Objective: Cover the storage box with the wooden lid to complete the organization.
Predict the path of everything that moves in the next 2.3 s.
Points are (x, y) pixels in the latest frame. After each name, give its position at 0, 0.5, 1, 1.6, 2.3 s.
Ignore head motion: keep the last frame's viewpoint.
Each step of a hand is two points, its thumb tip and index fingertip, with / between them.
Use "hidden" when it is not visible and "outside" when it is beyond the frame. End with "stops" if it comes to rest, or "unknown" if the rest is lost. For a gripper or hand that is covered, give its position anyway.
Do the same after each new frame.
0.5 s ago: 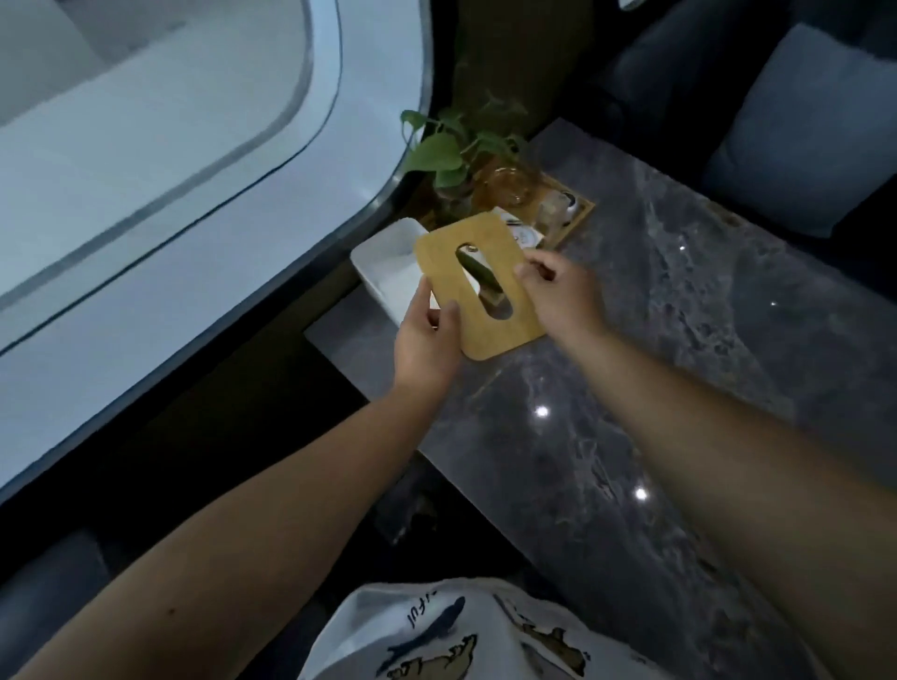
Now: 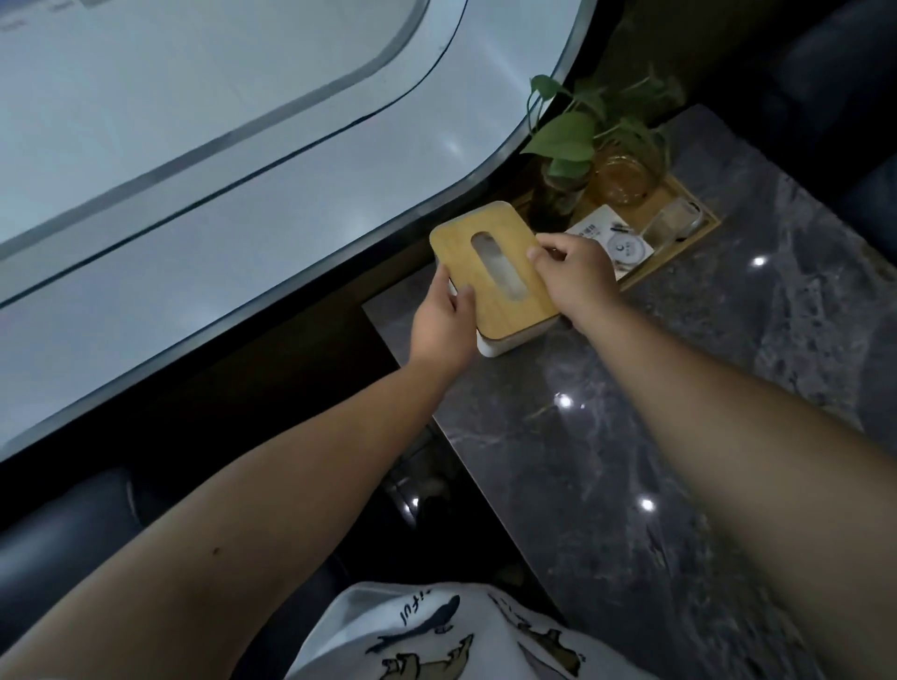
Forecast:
left hand: (466, 283)/(453, 256) (470, 282)/(442, 256) (473, 289)/(441, 262) (497, 311)/(457, 266) (507, 306)/(466, 258)

